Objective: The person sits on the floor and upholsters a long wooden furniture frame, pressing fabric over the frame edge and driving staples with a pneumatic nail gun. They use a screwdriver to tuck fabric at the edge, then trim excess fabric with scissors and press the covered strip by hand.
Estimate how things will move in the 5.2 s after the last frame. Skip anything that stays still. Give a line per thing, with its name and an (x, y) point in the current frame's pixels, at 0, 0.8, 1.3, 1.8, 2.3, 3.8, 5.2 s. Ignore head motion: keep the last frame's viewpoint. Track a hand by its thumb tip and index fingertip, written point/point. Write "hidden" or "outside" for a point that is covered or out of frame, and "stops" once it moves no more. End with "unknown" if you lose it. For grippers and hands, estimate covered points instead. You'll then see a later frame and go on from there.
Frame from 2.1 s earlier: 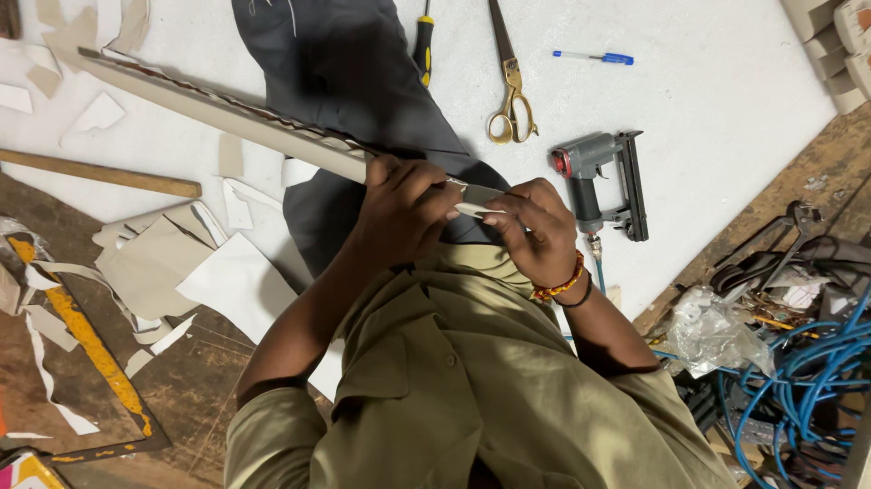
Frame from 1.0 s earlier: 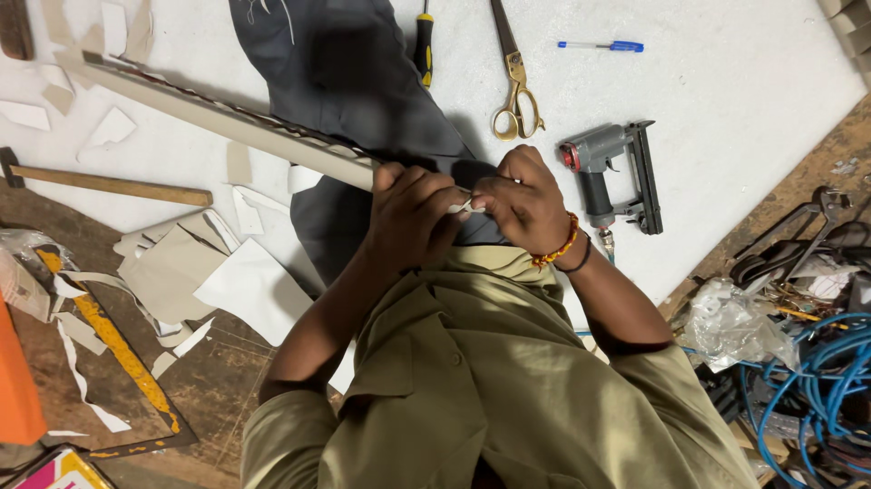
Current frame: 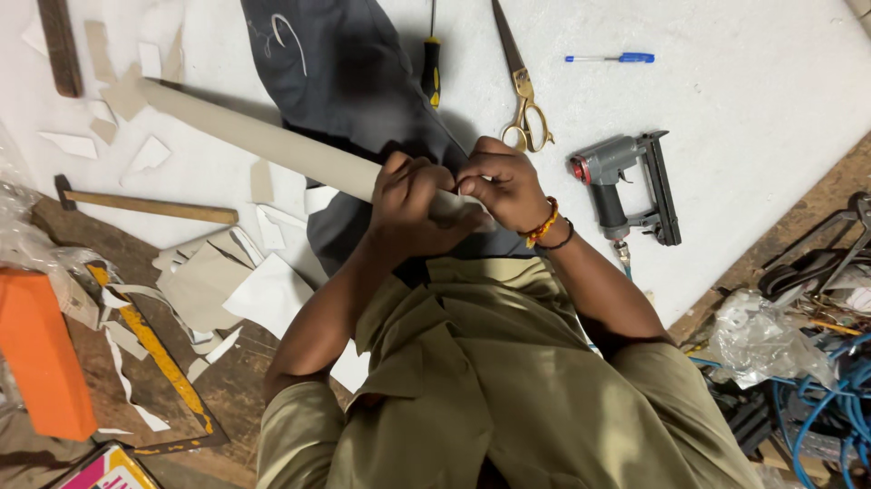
long wooden strip covered in beige fabric: (316, 159) (291, 238) (252, 380) (231, 336) (189, 373) (141, 284) hidden
left hand: (491, 222)/(448, 186) (342, 243)/(228, 184) (274, 349)/(219, 309) (250, 331)/(189, 291) (213, 357)/(146, 316) (141, 302)/(121, 244) unknown
right hand: (456, 187)/(460, 183) (287, 184)/(284, 191) (271, 320)/(305, 318) (253, 279)/(275, 283) (199, 331)/(224, 327) (151, 239)/(178, 240) (602, 185)/(620, 186)

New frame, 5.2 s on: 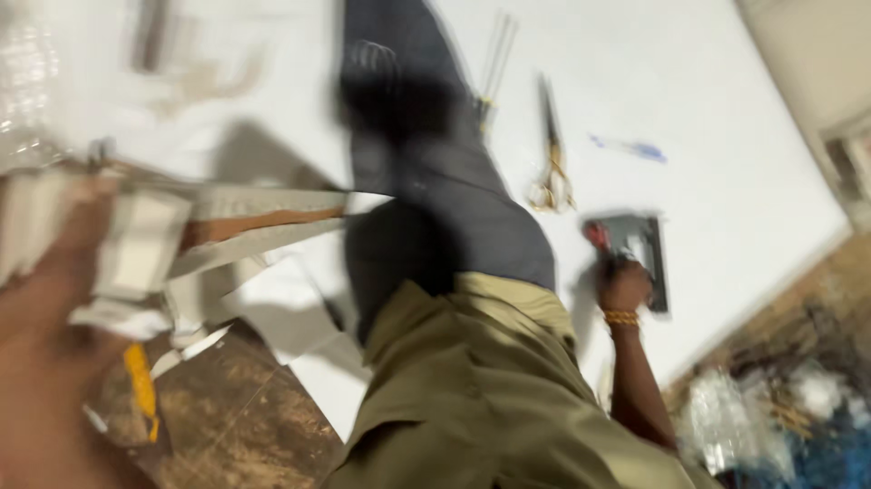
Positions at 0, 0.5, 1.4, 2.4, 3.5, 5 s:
long wooden strip covered in beige fabric: hidden (219, 243) (216, 232) (196, 198) (199, 171) (12, 131)
grey and red pneumatic nail gun: (629, 253) (439, 195) (318, 220) (661, 182) (624, 252) (624, 252)
right hand: (603, 255)/(618, 259) (458, 226)/(457, 204) (358, 244)/(351, 240) (641, 192)/(679, 168) (105, 29)/(39, 55) (218, 113)/outside

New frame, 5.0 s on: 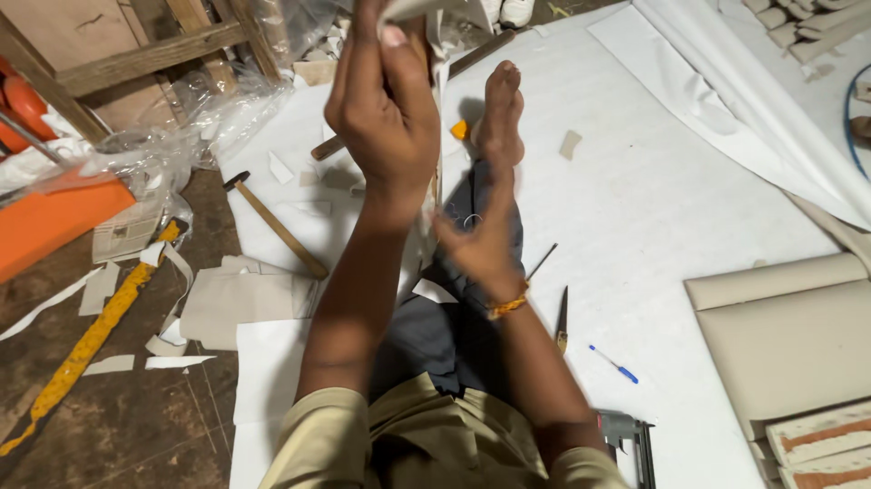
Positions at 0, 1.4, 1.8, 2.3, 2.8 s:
long wooden strip covered in beige fabric: (434, 149) (521, 293) stops
left hand: (396, 37)/outside (453, 363)/(460, 352) (460, 384)/(461, 363) (450, 380)/(441, 372) (444, 391)/(436, 383)
right hand: (441, 192)/(494, 133) (555, 296)/(529, 279) (481, 373)/(467, 346) (470, 370)/(460, 353) (471, 374)/(460, 365)

